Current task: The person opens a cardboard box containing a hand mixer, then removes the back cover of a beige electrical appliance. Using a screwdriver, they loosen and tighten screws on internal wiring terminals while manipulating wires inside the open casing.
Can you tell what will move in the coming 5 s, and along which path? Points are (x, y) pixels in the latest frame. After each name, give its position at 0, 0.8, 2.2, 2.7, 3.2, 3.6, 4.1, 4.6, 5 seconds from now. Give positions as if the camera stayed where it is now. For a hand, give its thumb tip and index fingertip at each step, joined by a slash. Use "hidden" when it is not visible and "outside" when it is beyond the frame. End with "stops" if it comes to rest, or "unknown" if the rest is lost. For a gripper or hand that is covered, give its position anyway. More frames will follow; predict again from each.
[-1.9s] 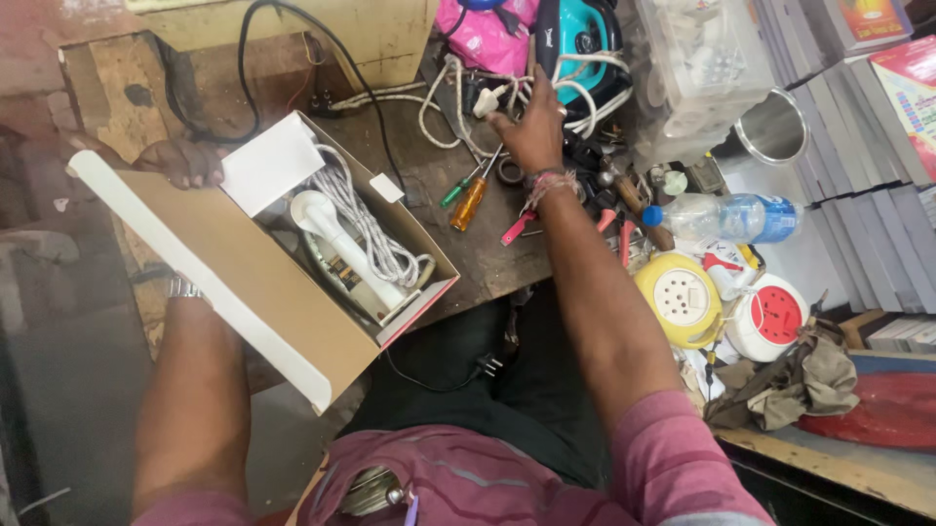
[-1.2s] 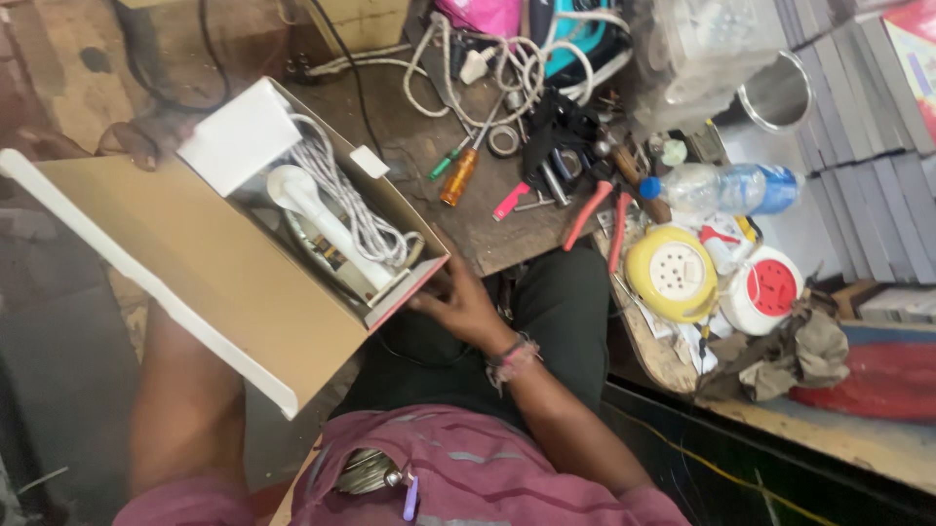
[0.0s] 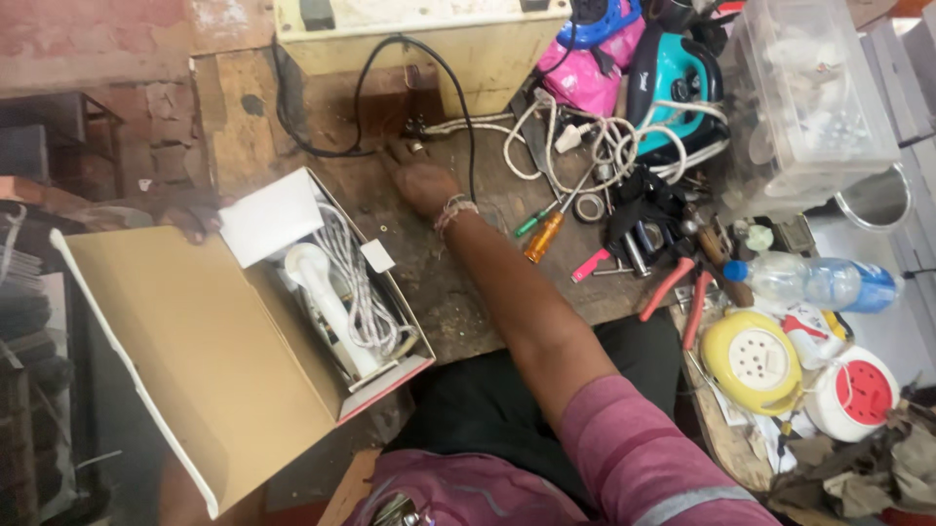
white and red cardboard iron box: (278, 321) (370, 269) (370, 268) (372, 266) (371, 261) (369, 256) (382, 255) (373, 252) (385, 245)
white braided cord with plug: (570, 143) (570, 143) hidden hidden (583, 211) (404, 242) (399, 251) (380, 254) (393, 255)
left hand: (99, 185)/(133, 154) (250, 182)/(262, 140) (244, 197)/(235, 131) (259, 195)/(270, 139) (183, 160)/(268, 159) (184, 162)/(269, 159) (220, 150)/(279, 134) (216, 149)/(281, 146) (239, 138)/(293, 132)
right hand: (395, 172)/(380, 144) (525, 227)/(540, 199) unknown

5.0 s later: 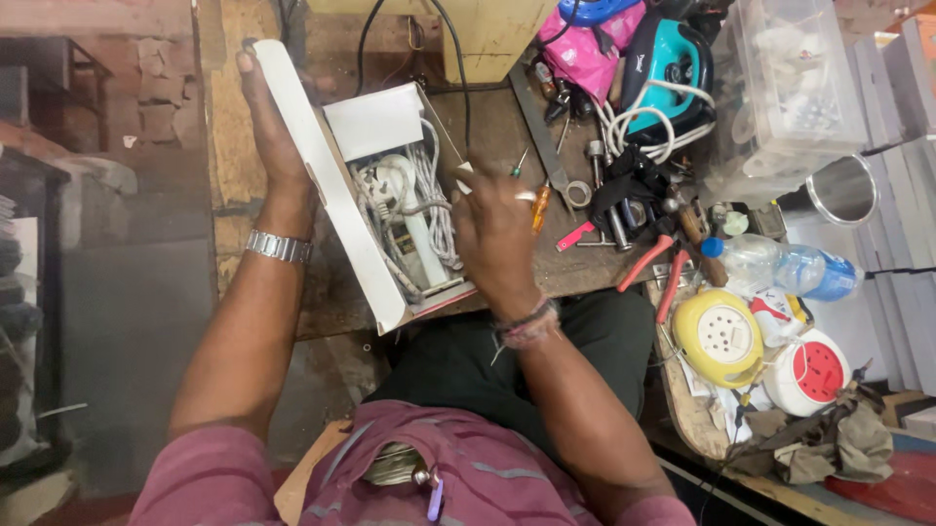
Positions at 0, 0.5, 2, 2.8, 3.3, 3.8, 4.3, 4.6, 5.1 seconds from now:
white and red cardboard iron box: (377, 197) (425, 193) (411, 207) (413, 208) (413, 200) (298, 182) (247, 94) (236, 85) (236, 85)
black power cord: (465, 88) (465, 88) (465, 88) (465, 88) (465, 88) (465, 88) (465, 88) (465, 88) (482, 143)
left hand: (240, 69)/(294, 73) (404, 75)/(371, 72) (437, 117)/(404, 69) (445, 108)/(407, 84) (429, 202)/(389, 145) (368, 272)/(309, 219) (310, 151)/(254, 105) (372, 162)/(370, 149) (406, 173)/(402, 169)
right hand: (447, 206)/(444, 176) (451, 299)/(445, 263) (473, 181)/(466, 158) (458, 184)/(459, 177) (471, 300)/(491, 235) (377, 285)/(372, 228) (503, 329)/(505, 302) (556, 320)/(557, 305) (534, 322)/(532, 309)

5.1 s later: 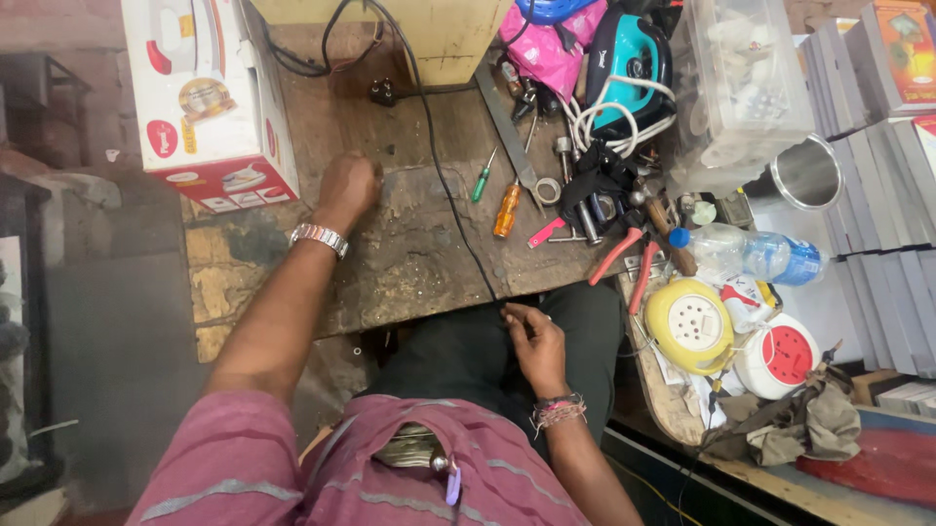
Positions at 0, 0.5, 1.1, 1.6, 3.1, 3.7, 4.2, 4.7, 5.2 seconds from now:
black power cord: (433, 146) (444, 164) (436, 179) (438, 186) (477, 275) (318, 121) stops
black three-pin plug: (383, 92) (383, 92) (383, 92) (419, 134) (485, 161) hidden hidden hidden hidden
beige appliance body: (409, 29) (409, 29) (409, 29) (409, 29) (407, 87) (431, 130) (430, 126) (452, 123) (455, 121)
beige vented base cover: outside outside outside outside (412, 64) (433, 119) (431, 114) (452, 112) (455, 112)
left hand: (381, 176)/(377, 172) (460, 212)/(455, 204) (451, 130)/(446, 119) (430, 156)/(419, 140) (425, 199)/(418, 184) (340, 176)/(328, 158) (402, 181)/(381, 134) (395, 216)/(369, 165) (340, 170)/(342, 146)
right hand: (513, 318)/(510, 305) (504, 318)/(503, 307) (510, 308)/(508, 300) (507, 306)/(505, 299) (513, 300)/(510, 293) (471, 280)/(516, 206) (459, 270)/(496, 204) (498, 262)/(519, 207) (549, 237)/(554, 205)

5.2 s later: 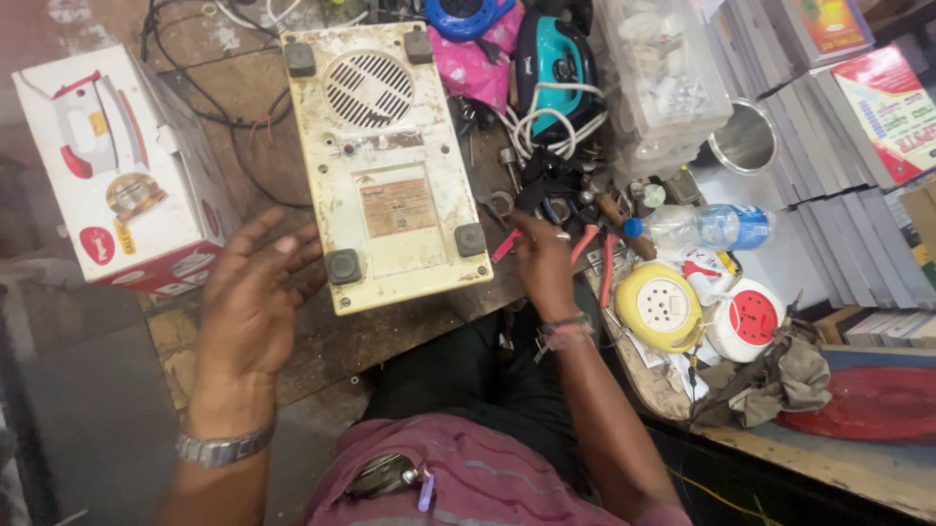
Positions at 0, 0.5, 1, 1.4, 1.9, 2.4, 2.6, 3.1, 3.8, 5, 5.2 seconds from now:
green-handled screwdriver: hidden hidden hidden hidden hidden (433, 239) (382, 278) (382, 277) hidden (366, 286) (475, 250)
left hand: (284, 243)/(283, 214) (258, 252)/(271, 216) (261, 263)/(269, 222) (262, 275)/(273, 241) (277, 272)/(282, 235) (275, 269)/(282, 231) (273, 268)/(281, 232) (275, 265)/(283, 230) (273, 264)/(285, 230) (290, 250)/(303, 218) (337, 222)/(334, 192)
right hand: (511, 246)/(510, 214) (490, 261)/(475, 235) (583, 185)/(599, 161) (486, 263)/(475, 229) (450, 240)/(446, 219) (457, 233)/(459, 214) (375, 286)/(384, 262) (376, 288)/(379, 263) (373, 315)/(320, 287) (376, 298)/(362, 268) (469, 261)/(480, 221)

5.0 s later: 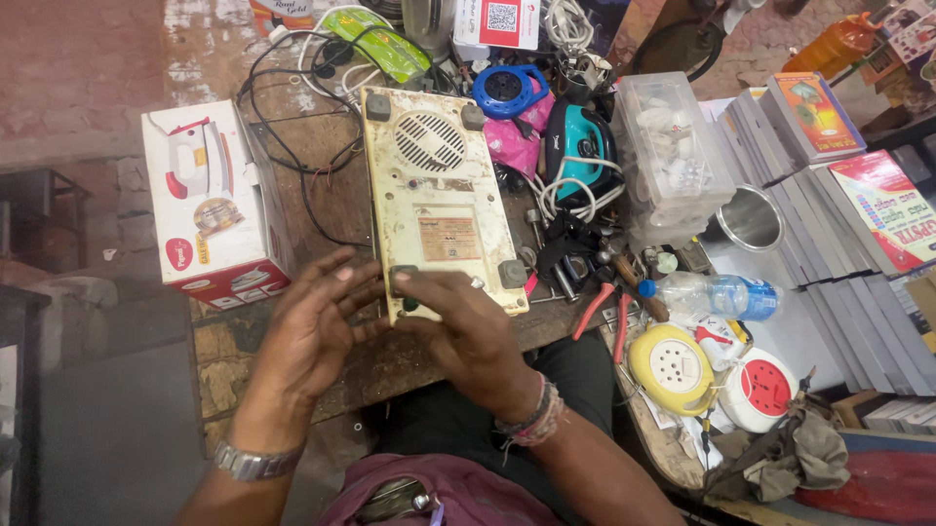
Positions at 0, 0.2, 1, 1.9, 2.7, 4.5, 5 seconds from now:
beige vented base cover: (439, 200) (442, 198) (446, 195) (195, 165) (198, 190) stops
green-handled screwdriver: (411, 302) (507, 281) (458, 152) (549, 296) (526, 318) hidden hidden
left hand: (345, 271)/(355, 248) (386, 252)/(383, 229) (404, 247)/(394, 200) (118, 215)/(142, 179) (135, 243)/(101, 228) (392, 266)/(369, 227) (397, 268)/(371, 227)
right hand: (417, 316)/(412, 285) (501, 292)/(514, 256) (452, 154)/(461, 146) (540, 298)/(541, 282) (523, 326)/(527, 312) unknown

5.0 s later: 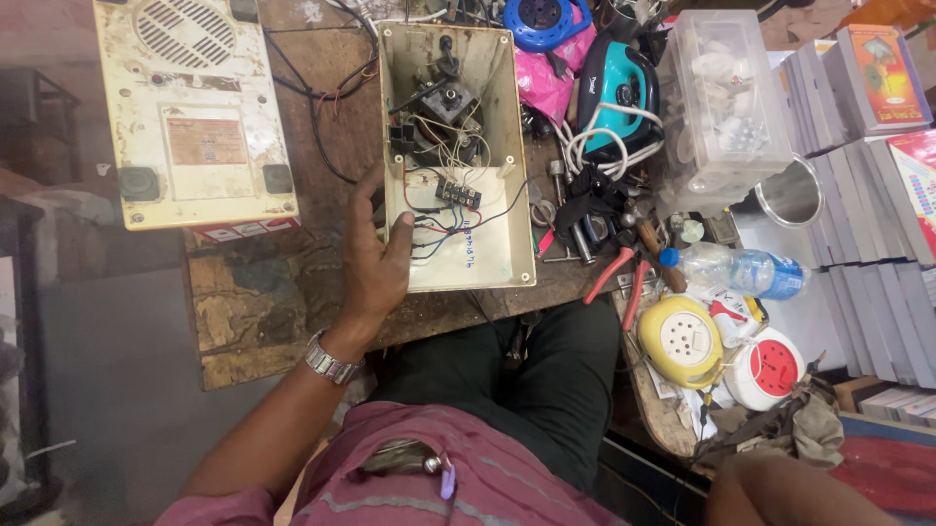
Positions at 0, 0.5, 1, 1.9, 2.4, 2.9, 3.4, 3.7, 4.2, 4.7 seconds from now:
beige appliance body: (456, 161) (452, 193) (462, 182) stops
left hand: (407, 214)/(381, 166) (402, 253)/(362, 221) (414, 245)/(410, 226) (436, 164)/(425, 153) (414, 161)/(410, 146) (423, 160)/(427, 153) (412, 171)/(436, 151) (412, 144)/(436, 129) (410, 162)/(424, 144) (415, 162)/(423, 150)

